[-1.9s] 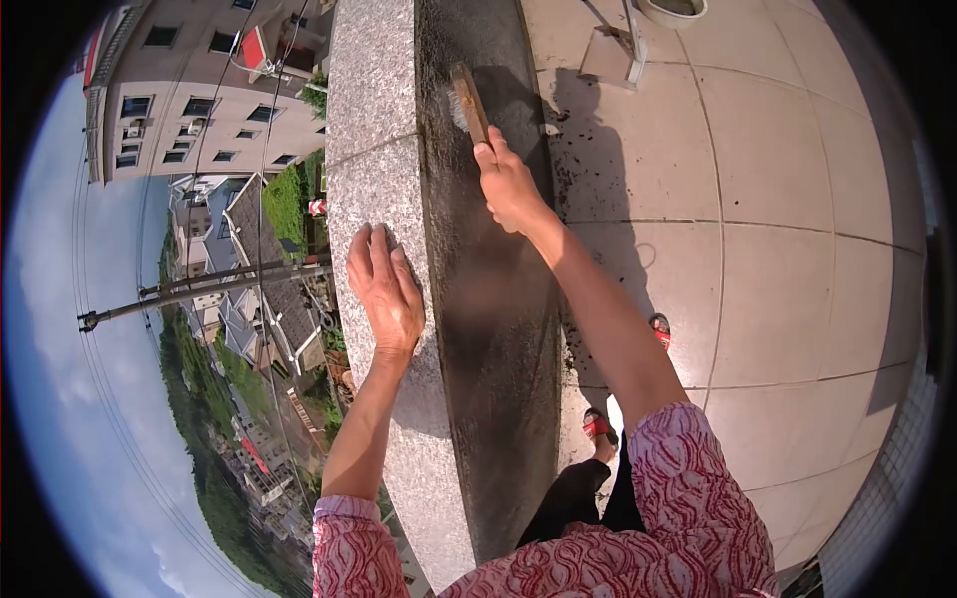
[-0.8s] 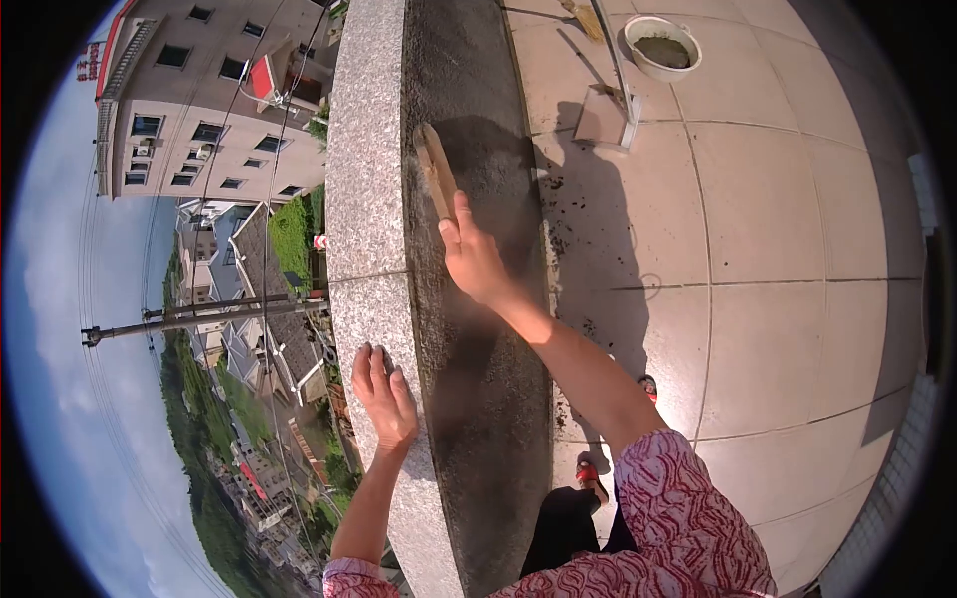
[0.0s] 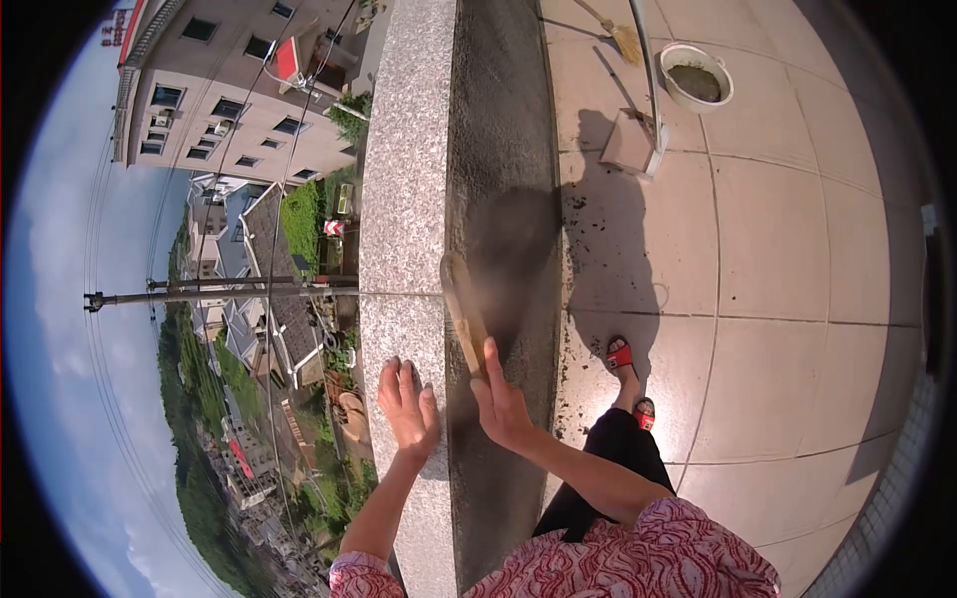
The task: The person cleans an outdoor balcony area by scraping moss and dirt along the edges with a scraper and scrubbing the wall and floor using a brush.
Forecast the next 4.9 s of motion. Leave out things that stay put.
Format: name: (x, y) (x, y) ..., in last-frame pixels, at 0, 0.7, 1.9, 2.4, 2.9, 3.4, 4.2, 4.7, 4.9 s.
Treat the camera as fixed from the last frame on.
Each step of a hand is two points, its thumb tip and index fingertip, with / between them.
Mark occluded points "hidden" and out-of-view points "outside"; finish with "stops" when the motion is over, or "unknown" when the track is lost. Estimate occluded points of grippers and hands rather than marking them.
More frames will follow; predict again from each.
wooden scrub brush: (464, 311) (472, 178) outside outside outside (613, 266) (667, 278) (698, 322) (687, 337)
left hand: (426, 390)/(407, 364) (432, 238)/(418, 204) (440, 118)/(436, 104) (440, 125)/(435, 108) (436, 120)/(429, 103) (465, 170)/(446, 144) (632, 506)/(637, 478) unknown
right hand: (475, 383)/(497, 341) (482, 248)/(497, 208) (477, 15)/(494, 2) (479, 8)/outside (467, 2)/(487, 5) (633, 290)/(629, 275) (706, 289)/(678, 257) (725, 313)/(692, 288) (721, 327)/(693, 308)

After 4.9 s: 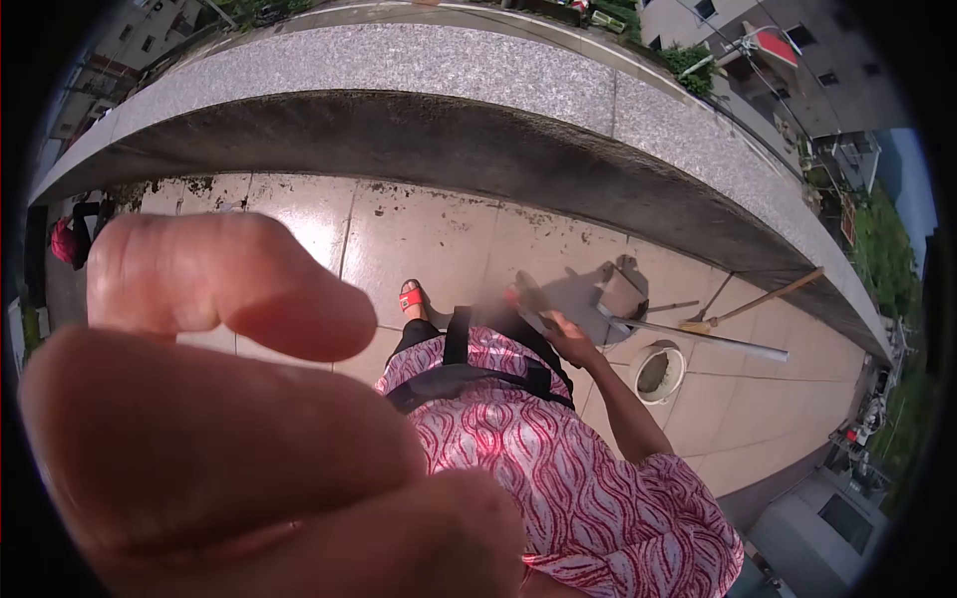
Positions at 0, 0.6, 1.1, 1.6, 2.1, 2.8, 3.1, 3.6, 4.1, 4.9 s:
left hand: (410, 554)/(366, 567) outside outside/(298, 593) (359, 571)/(312, 575) (405, 590)/(352, 583) outside outside outside outside/(326, 596) outside/(359, 578)

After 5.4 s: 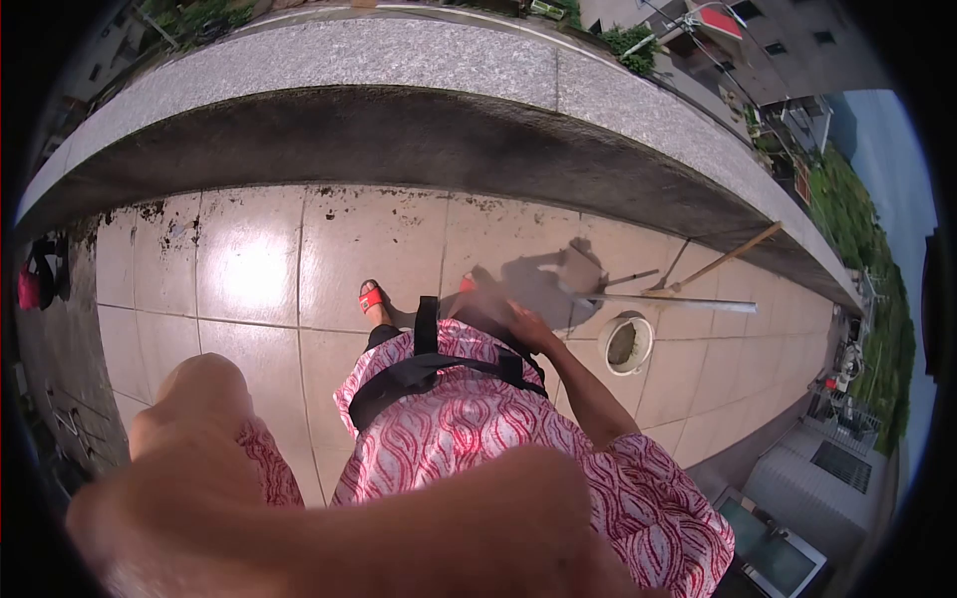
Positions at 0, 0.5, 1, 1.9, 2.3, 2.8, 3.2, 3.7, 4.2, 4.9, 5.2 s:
wooden scrub brush: (492, 295) (487, 299) (467, 294) (262, 265) (148, 234) (68, 210) (78, 201) (93, 201) (104, 199) (118, 199) (123, 195)
left hand: (492, 560)/(410, 492) (208, 350)/(254, 281) (339, 373)/(342, 387) (246, 406)/(255, 406) (173, 372)/(189, 364) (126, 347)/(139, 359) (131, 337)/(138, 352) (128, 315)/(138, 333) stops
right hand: (500, 321)/(507, 298) (500, 319)/(508, 296) (483, 313)/(478, 293) (274, 270)/(275, 252) (149, 230)/(154, 217) (70, 205)/(68, 199) (80, 191)/(75, 194) (91, 191)/(90, 196) (99, 189)/(100, 193) (108, 190)/(116, 192) (115, 186)/(119, 185)

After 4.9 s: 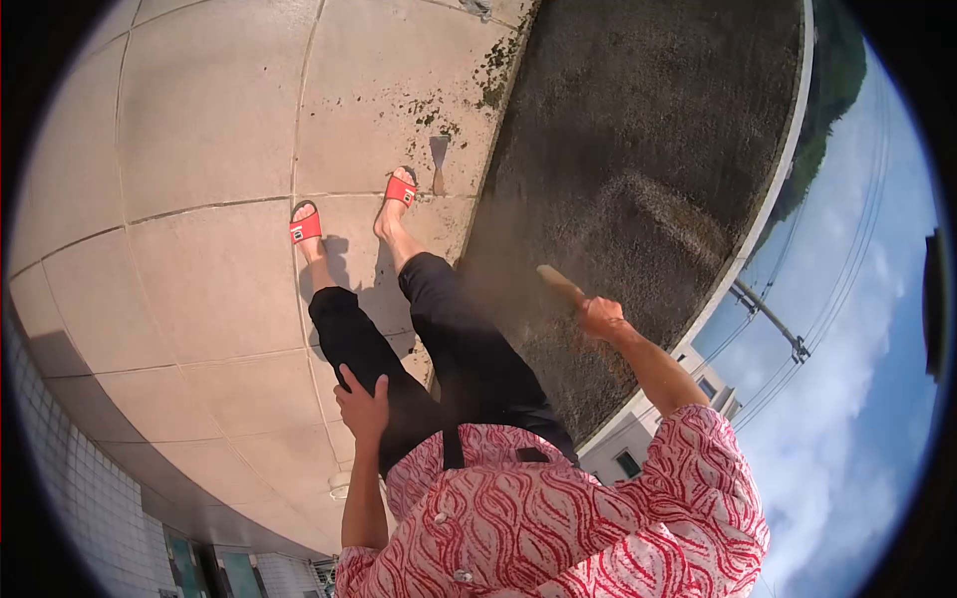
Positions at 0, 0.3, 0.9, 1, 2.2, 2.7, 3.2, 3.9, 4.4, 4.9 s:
wooden scrub brush: (564, 287) (562, 260) (551, 307) (564, 295) (781, 156) (729, 114) (617, 134) (611, 85) (585, 96) (550, 179)
left hand: (383, 379)/(340, 366) (378, 378)/(337, 364) (378, 381)/(337, 366) (380, 380)/(339, 366) (376, 374)/(337, 360) (377, 370)/(336, 357) (382, 365)/(340, 355) (375, 361)/(335, 352) (387, 352)/(345, 345) (394, 337)/(345, 325)
right hand: (590, 312)/(575, 284) (584, 298)/(582, 268) (578, 316)/(569, 291) (591, 312)/(578, 289) (767, 219)/(781, 185) (728, 171)/(736, 137) (652, 180)/(642, 142) (627, 118)/(623, 90) (615, 128)/(602, 101) (572, 199)/(562, 184)

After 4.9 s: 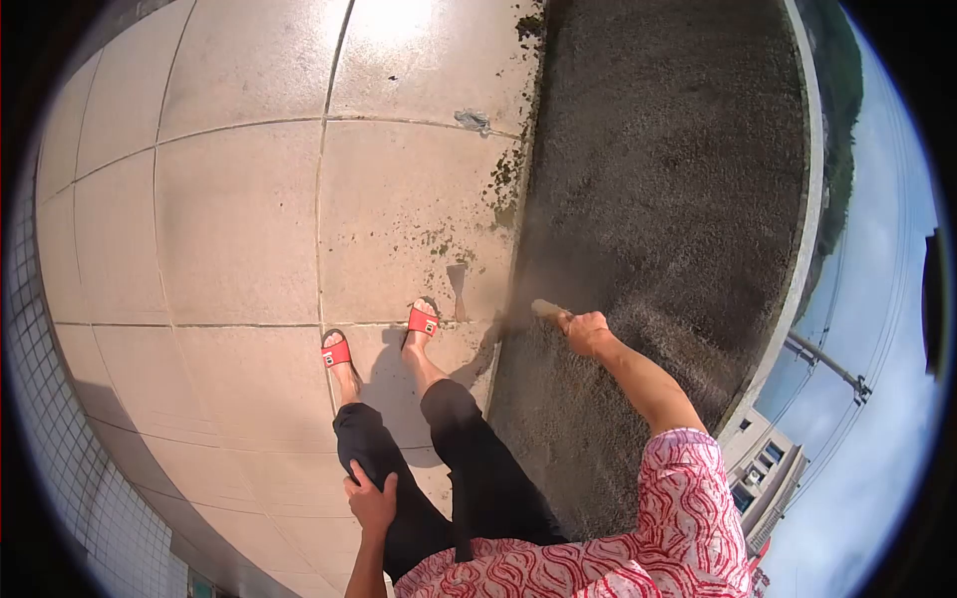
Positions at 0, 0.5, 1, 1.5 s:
wooden scrub brush: (552, 314) (591, 248) (741, 104) (679, 80)
left hand: (393, 476)/(350, 461) (347, 419)/(301, 388) (310, 380)/(269, 348) (335, 366)/(286, 340)
right hand: (574, 333)/(565, 316) (607, 287)/(599, 254) (766, 180)/(756, 123) (689, 149)/(681, 109)

